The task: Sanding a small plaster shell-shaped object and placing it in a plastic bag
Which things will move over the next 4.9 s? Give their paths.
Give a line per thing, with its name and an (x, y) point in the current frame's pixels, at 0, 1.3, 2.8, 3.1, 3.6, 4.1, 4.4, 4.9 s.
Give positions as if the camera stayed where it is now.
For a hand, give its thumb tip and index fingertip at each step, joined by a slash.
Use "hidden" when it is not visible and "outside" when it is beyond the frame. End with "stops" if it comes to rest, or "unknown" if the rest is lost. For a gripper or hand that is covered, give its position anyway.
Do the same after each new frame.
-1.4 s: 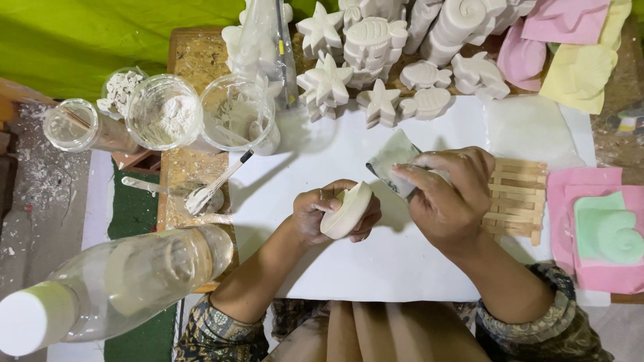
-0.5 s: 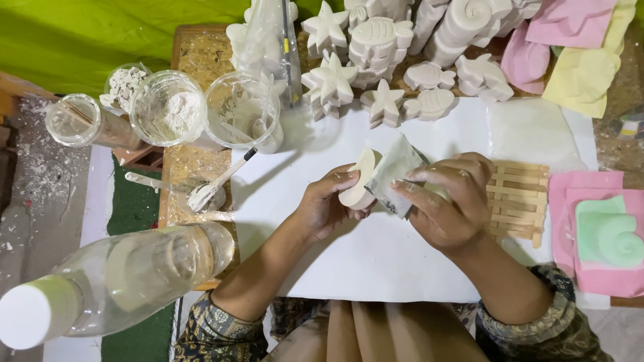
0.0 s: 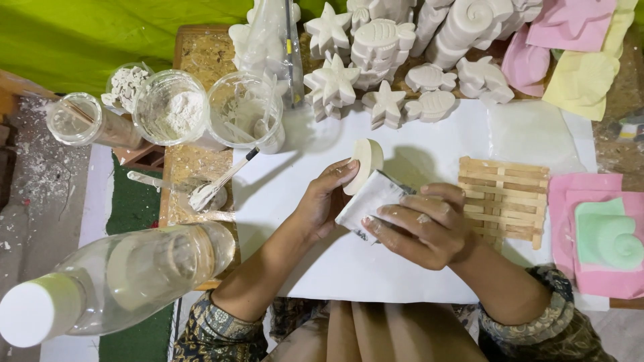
white plaster spiral shell: (364, 166) (370, 151) (362, 170) (359, 168) (360, 177) (363, 171) (362, 175) (362, 166)
folded grey sandpaper: (372, 204) (418, 165) (400, 172) (375, 197) (409, 165) (360, 219) (398, 188) (372, 201)
left hand: (358, 164)/(369, 166) (360, 160)/(374, 153) (364, 177)/(369, 157) (366, 172)/(373, 154) (364, 176)/(367, 165) (365, 164)/(369, 159) (363, 168)/(371, 160) (361, 160)/(373, 155)
right hand: (367, 218)/(372, 226) (418, 167)/(419, 181) (394, 180)/(399, 188) (369, 212)/(376, 218) (408, 172)/(407, 184) (360, 234)/(369, 241) (397, 205)/(398, 209) (372, 214)/(374, 221)

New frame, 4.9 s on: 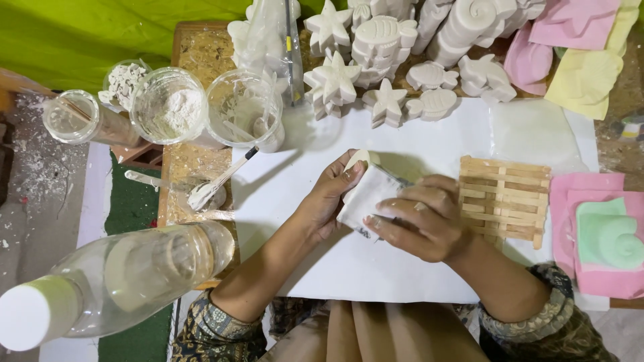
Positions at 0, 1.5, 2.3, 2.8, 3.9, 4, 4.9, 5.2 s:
white plaster spiral shell: (362, 166) (361, 162) (347, 162) (362, 160) (365, 174) (366, 176) (352, 140) (347, 129)
folded grey sandpaper: (372, 201) (369, 214) (372, 233) (373, 198) (404, 190) (406, 186) (399, 161) (389, 171)
left hand: (361, 160)/(373, 155) (354, 155)/(367, 153) (328, 139)/(361, 143) (329, 136)/(385, 146) (342, 144)/(390, 157) (340, 147)/(386, 161) (319, 137)/(345, 154) (320, 142)/(333, 122)
right hand: (372, 215)/(375, 222) (369, 228)/(373, 228) (373, 250)/(377, 244) (370, 212)/(378, 218) (402, 200)/(411, 204) (404, 196)/(413, 199) (409, 163)/(407, 125) (394, 175)/(397, 143)

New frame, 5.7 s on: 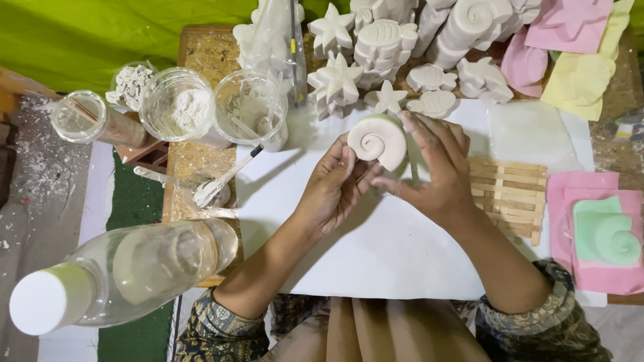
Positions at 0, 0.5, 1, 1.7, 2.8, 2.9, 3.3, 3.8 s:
white plaster spiral shell: (376, 143) (394, 150) (387, 157) (387, 158) (378, 155) (379, 158) (384, 163) (409, 148)
left hand: (348, 149)/(362, 132) (375, 176)/(362, 120) (381, 186)/(368, 129) (382, 187)/(366, 132) (351, 159)/(358, 131) (352, 157)/(362, 134) (362, 162)/(372, 143) (370, 169)/(381, 151)
right hand: (369, 179)/(406, 113) (393, 166)/(430, 116) (388, 173)/(416, 126) (392, 169)/(410, 134) (396, 175)/(418, 161) (389, 183)/(423, 141) (370, 192)/(411, 133) (406, 189)/(419, 108)

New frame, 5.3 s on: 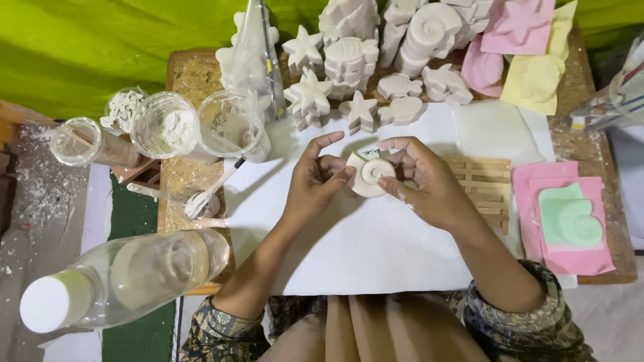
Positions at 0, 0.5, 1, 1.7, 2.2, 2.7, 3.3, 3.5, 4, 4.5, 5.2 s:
white plaster spiral shell: (370, 175) (423, 181) (415, 183) (411, 179) (406, 174) (386, 184) (357, 167) (358, 150) (303, 106) (370, 182) (376, 168)
clear plastic bag: (493, 131) (493, 131) (487, 134) (514, 97) (562, 77) (404, 160) (383, 146) (379, 139) (374, 92) (481, 125) (390, 146)
left hand: (350, 170)/(341, 136) (414, 187)/(415, 178) (408, 187)/(409, 183) (402, 185)/(406, 180) (392, 182)/(399, 171) (372, 197)/(378, 183) (343, 176)/(345, 163) (341, 164)/(347, 145) (288, 121)/(297, 105) (357, 193)/(364, 179) (363, 183)/(369, 160)
right hand: (378, 185)/(377, 145) (490, 155)/(501, 140) (497, 146)/(499, 143) (554, 79)/(553, 79) (633, 14)/(606, 39) (412, 88)/(395, 92) (397, 108)/(391, 90) (394, 101)/(385, 95) (418, 130)/(415, 126) (476, 113)/(466, 112) (420, 114)/(420, 114)

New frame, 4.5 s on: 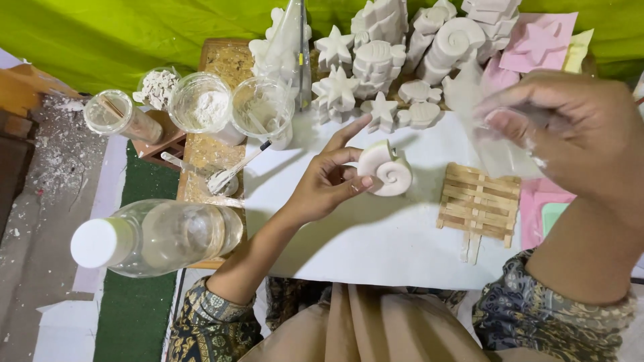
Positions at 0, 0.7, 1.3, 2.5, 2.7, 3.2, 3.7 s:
white plaster spiral shell: (384, 171) (392, 157) (382, 124) (411, 119) (453, 90) (427, 136) (452, 87)
clear plastic bag: (493, 126) (406, 139) (391, 126) (389, 149) (387, 145) (386, 168) (378, 162)
left hand: (371, 180)/(379, 168) (379, 169)/(385, 149) (370, 141)/(373, 119) (367, 121)/(369, 122) (373, 128)/(365, 130) (370, 128)/(367, 131) (381, 148)/(370, 121)
right hand: (490, 114)/(481, 112) (437, 112)/(437, 112) (437, 105)/(448, 114) (427, 125)/(416, 107) (471, 90)/(462, 84) (443, 131)/(431, 123) (470, 78)/(462, 64)

